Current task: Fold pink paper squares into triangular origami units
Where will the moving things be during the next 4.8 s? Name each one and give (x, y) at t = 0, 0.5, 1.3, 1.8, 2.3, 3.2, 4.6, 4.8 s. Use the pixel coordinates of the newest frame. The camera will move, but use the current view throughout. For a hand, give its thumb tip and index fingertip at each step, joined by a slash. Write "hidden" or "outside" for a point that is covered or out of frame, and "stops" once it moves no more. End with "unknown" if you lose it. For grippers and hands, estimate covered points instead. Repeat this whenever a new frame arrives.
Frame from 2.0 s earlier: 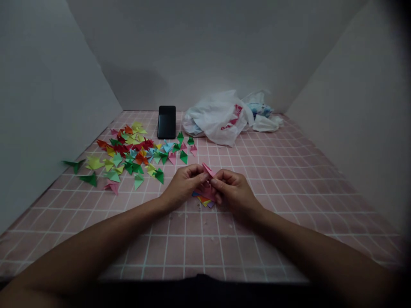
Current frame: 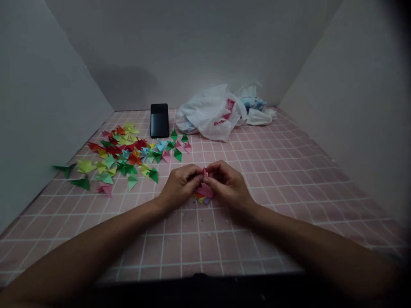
left hand: (202, 177)/(203, 182) (200, 176)/(201, 183) (200, 177)/(199, 182) (201, 177)/(198, 182) (199, 172)/(198, 178) (199, 174)/(204, 175) (202, 168)/(195, 168) (202, 167)/(198, 170)
right hand: (201, 178)/(206, 173) (202, 178)/(208, 181) (202, 175)/(207, 177) (207, 176)/(208, 179) (210, 173)/(213, 176) (206, 172)/(215, 176) (207, 168)/(212, 178) (206, 170)/(209, 178)

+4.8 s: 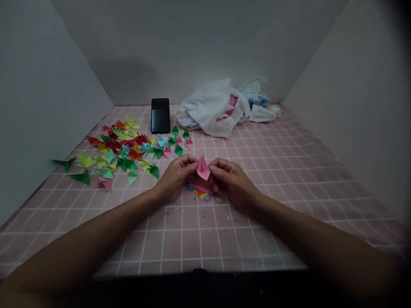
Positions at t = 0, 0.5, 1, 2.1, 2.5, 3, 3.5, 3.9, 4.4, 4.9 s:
pink folded origami paper: (203, 169) (203, 170) (204, 173) (209, 176) (207, 176) (206, 178) stops
left hand: (204, 163)/(199, 166) (206, 164)/(202, 166) (208, 163)/(201, 170) (211, 170)/(205, 169) (210, 171)/(204, 169) (210, 169)/(204, 172) stops

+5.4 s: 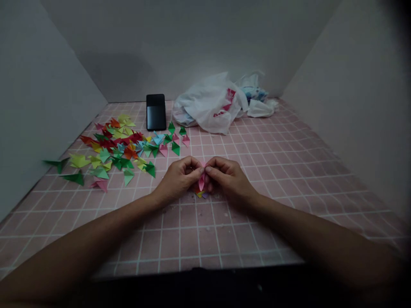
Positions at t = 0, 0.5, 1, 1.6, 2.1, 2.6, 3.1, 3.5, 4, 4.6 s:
pink folded origami paper: (202, 180) (203, 180) (203, 179) (201, 172) (204, 171) (204, 173) (204, 173) (203, 173) (203, 166) (205, 164)
left hand: (207, 169)/(201, 172) (208, 172)/(202, 176) (209, 172)/(202, 173) (205, 165)/(199, 165) (206, 169)/(200, 165) (204, 170)/(200, 167) (203, 171)/(201, 159) (203, 166)/(200, 165) (196, 166)/(192, 169) (204, 170)/(196, 172)
right hand: (203, 168)/(208, 174) (205, 167)/(209, 180) (204, 167)/(210, 177) (201, 169)/(207, 172) (202, 168)/(208, 176) (201, 169)/(208, 176) (202, 171)/(206, 168) (201, 167)/(206, 168) (203, 168)/(209, 171) (204, 166)/(208, 166)

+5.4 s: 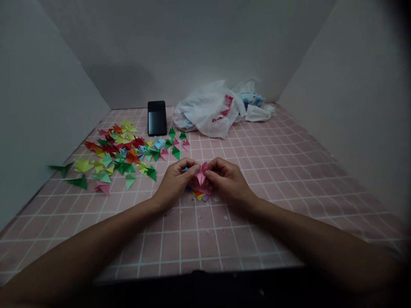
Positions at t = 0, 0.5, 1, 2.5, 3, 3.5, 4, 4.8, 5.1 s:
pink folded origami paper: (202, 175) (202, 176) (204, 174) (204, 179) (203, 180) (204, 179) (204, 181) stops
left hand: (204, 166)/(199, 169) (206, 168)/(203, 169) (204, 166)/(202, 171) (207, 171)/(203, 172) (206, 170)/(202, 173) (205, 169)/(203, 174) (206, 171)/(202, 174) (204, 172)/(201, 176) (207, 175)/(203, 179)

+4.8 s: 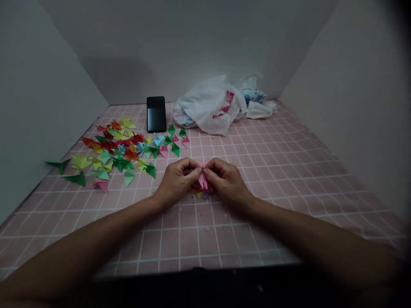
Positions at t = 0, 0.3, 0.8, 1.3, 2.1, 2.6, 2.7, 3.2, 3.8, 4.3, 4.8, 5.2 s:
pink folded origami paper: (203, 179) (204, 181) (204, 181) (200, 177) (198, 169) (201, 170) (201, 170) (201, 171) (201, 165) (208, 168) (204, 162) (204, 162)
left hand: (204, 169)/(201, 173) (207, 172)/(203, 176) (208, 172)/(202, 176) (202, 168)/(199, 170) (194, 161)/(189, 163) (198, 167)/(193, 169) (199, 168)/(193, 167) (200, 170)/(196, 168) (196, 163)/(198, 155) (204, 173)/(205, 174) (201, 168)/(201, 168) (203, 168)/(199, 169)
right hand: (202, 170)/(206, 176) (203, 169)/(207, 173) (204, 168)/(207, 173) (200, 175)/(205, 172) (199, 170)/(207, 172) (205, 167)/(211, 168) (205, 167)/(212, 168) (207, 169)/(211, 171) (207, 162)/(214, 163) (210, 159)/(215, 159) (204, 170)/(207, 170) (204, 169)/(208, 169)

